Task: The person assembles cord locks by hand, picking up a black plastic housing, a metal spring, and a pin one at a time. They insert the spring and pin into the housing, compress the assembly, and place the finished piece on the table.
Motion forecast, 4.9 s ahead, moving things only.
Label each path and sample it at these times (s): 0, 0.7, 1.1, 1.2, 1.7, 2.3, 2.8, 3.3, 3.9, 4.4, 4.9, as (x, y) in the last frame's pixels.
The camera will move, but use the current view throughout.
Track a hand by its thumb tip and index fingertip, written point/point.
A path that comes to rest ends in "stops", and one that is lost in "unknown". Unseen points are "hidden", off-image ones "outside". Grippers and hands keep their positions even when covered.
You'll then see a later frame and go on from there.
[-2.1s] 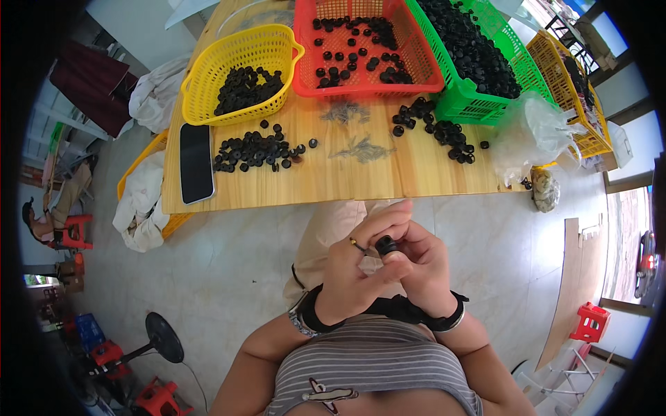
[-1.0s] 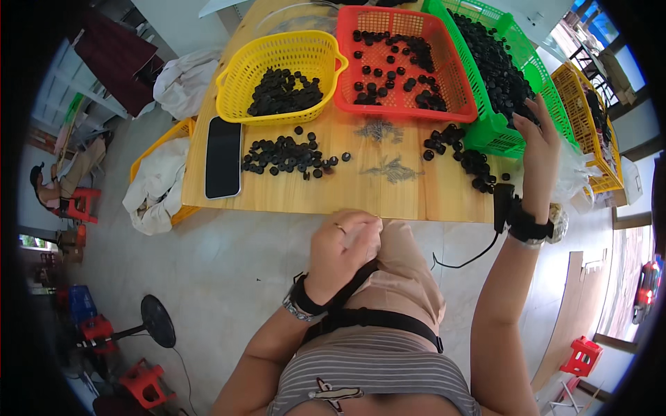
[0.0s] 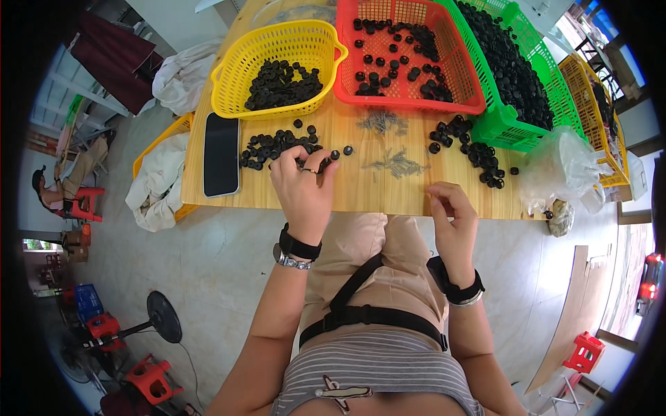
black plastic pin: (324, 164) (332, 178) (367, 200) (385, 211) (406, 234) (429, 262) (424, 261) (420, 259) hidden hidden hidden
black cord lock housing: (434, 148) (436, 151) (462, 173) (459, 186) (448, 221) (436, 249) (430, 250) (429, 253) (423, 263) (420, 271) (488, 157)
left hand: (332, 169)/(328, 155) (336, 183)/(331, 177) (367, 212)/(366, 198) (385, 223)/(381, 204) (398, 247)/(402, 226) (415, 273)/(418, 257) (414, 270)/(418, 257) (415, 272)/(412, 245) (429, 287)/(440, 238) (427, 283)/(434, 254) (375, 209)/(359, 180)
right hand: (438, 203)/(433, 193) (443, 164)/(443, 153) (464, 176)/(461, 173) (466, 190)/(458, 185) (453, 228)/(445, 207) (455, 249)/(426, 236) (447, 249)/(424, 235) (444, 259)/(425, 241) (442, 275)/(416, 249) (436, 280)/(407, 259) (494, 166)/(494, 148)

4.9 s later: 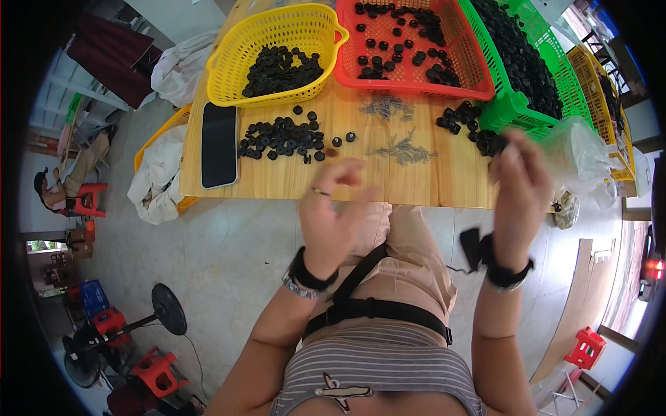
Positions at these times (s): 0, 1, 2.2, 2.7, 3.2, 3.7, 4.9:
black plastic pin: (337, 141) (337, 151) (422, 245) (419, 242) (416, 241) hidden hidden
black cord lock housing: hidden (459, 147) (434, 229) (428, 229) (425, 233) (421, 239) (537, 99)
left hand: (379, 198)/(361, 168) (337, 160)/(331, 150) (416, 250)/(421, 232) (418, 250)/(417, 235) (420, 256)/(407, 228) (425, 261)/(441, 219) (389, 229)/(387, 204)
right hand: (505, 154)/(504, 135) (455, 153)/(460, 145) (450, 234)/(431, 213) (442, 237)/(427, 215) (433, 244)/(424, 219) (425, 252)/(418, 224) (543, 118)/(542, 99)

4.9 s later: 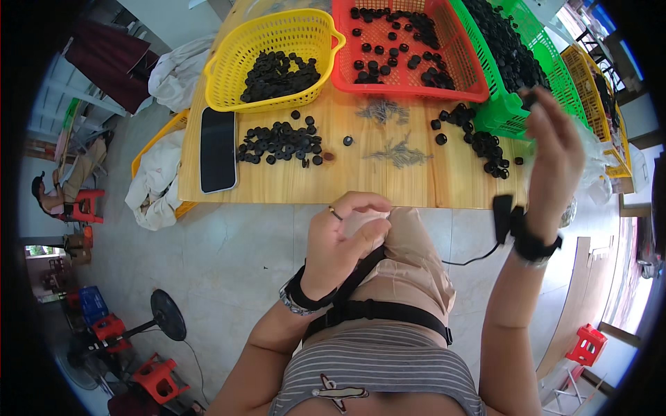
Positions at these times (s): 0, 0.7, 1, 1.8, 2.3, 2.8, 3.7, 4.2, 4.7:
black plastic pin: (317, 160) (317, 163) (316, 172) (413, 239) (408, 236) (362, 203) (345, 194) (355, 190) (372, 208)
black cord lock housing: (440, 138) (440, 138) (440, 146) (432, 237) (431, 238) (446, 185) (386, 179) (395, 195) (407, 218)
left hand: (385, 231)/(383, 207) (323, 172)/(314, 162) (324, 177)/(312, 172) (409, 253)/(407, 228) (403, 250)/(403, 227) (363, 210)/(370, 197) (352, 205)/(351, 188) (357, 199)/(354, 185) (369, 221)/(370, 200)
right hand: (534, 118)/(534, 99) (452, 166)/(451, 144) (441, 154)/(445, 145) (442, 241)/(431, 216) (440, 247)/(434, 225) (458, 189)/(445, 174) (381, 175)/(388, 173) (386, 179)/(394, 180) (390, 218)/(399, 213)

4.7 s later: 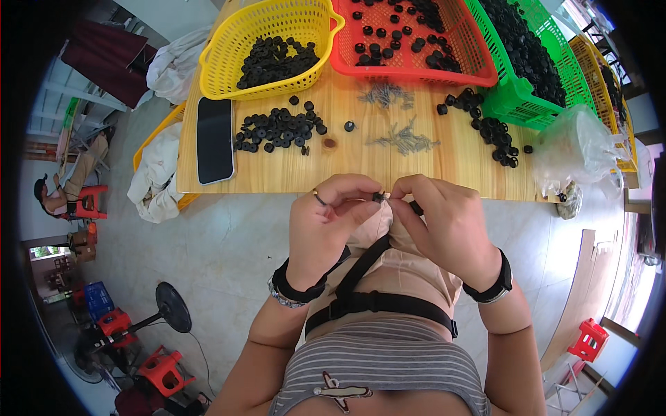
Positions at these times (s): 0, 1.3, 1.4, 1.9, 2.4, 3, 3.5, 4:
black plastic pin: (378, 197) (407, 221) (413, 224) (438, 249) (439, 244) hidden hidden hidden
black cord lock housing: (415, 208) (449, 204) (455, 208) (457, 231) (447, 235) (442, 236) (435, 253) (430, 256)
small metal spring: (386, 197) (412, 222) (418, 225) hidden hidden hidden hidden hidden
left hand: (374, 210)/(375, 188) (403, 234)/(399, 214) (409, 242)/(405, 216) (436, 266)/(425, 244) (437, 260)/(427, 240) (434, 260)/(422, 226) (429, 279)/(430, 222) (426, 283)/(438, 242)
right hand: (397, 207)/(406, 202) (465, 209)/(448, 193) (473, 207)/(452, 195) (481, 231)/(447, 222) (468, 234)/(438, 222) (455, 241)/(439, 222) (447, 259)/(435, 244) (435, 257)/(435, 255)

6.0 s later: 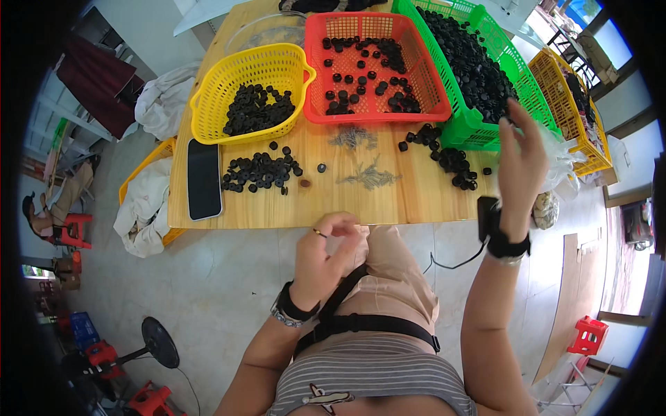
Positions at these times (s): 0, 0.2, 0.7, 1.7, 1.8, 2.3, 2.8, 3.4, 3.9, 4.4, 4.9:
black plastic pin with spring: (322, 167) (322, 167) (320, 171) (334, 196) (341, 202) (362, 231) (366, 261) (406, 359) (400, 335) (394, 335) hidden
black cord lock housing: hidden hidden (433, 156) (427, 164) (421, 168) (423, 189) (424, 220) (428, 298) (410, 311) (398, 322) (401, 321)
left hand: (358, 241)/(354, 226) (316, 206)/(307, 193) (323, 183)/(319, 169) (340, 206)/(333, 195) (345, 214)/(339, 201) (363, 238)/(357, 227) (362, 261)/(361, 246) (401, 340)/(400, 323) (392, 328)/(391, 312) (397, 331)/(383, 305) (397, 324)/(390, 286)
right hand: (503, 123)/(513, 104) (433, 193)/(434, 177) (427, 194)/(422, 183) (433, 173)/(434, 165) (429, 177)/(430, 169) (424, 199)/(425, 186) (421, 228)/(425, 210) (445, 293)/(429, 262) (430, 308)/(412, 278) (420, 318)/(410, 287) (419, 320)/(407, 290)

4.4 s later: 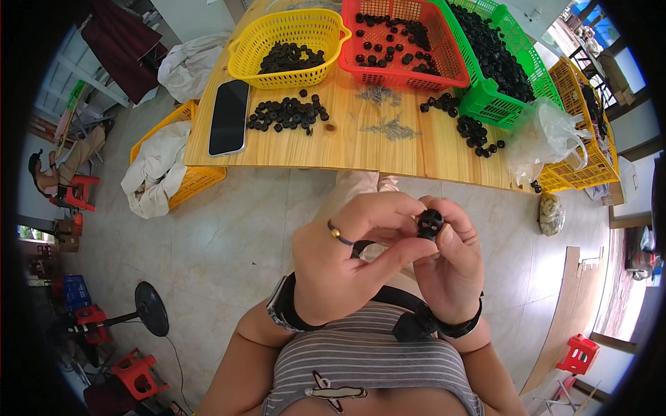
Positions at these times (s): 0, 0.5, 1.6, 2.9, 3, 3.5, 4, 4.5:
black plastic pin: (309, 132) (309, 132) (309, 132) (311, 138) (312, 139) (315, 144) stops
left hand: (422, 252)/(413, 210) (423, 242)/(418, 198) (429, 249)/(419, 209) (319, 147)/(309, 136) (319, 147)/(310, 137) (321, 151)/(313, 145) stops
right hand: (446, 238)/(437, 203) (446, 240)/(434, 206) (442, 250)/(433, 222) (430, 147)/(426, 139) (426, 151)/(423, 143) (396, 148)/(398, 146) (398, 147)/(401, 142) (410, 140)/(409, 134)

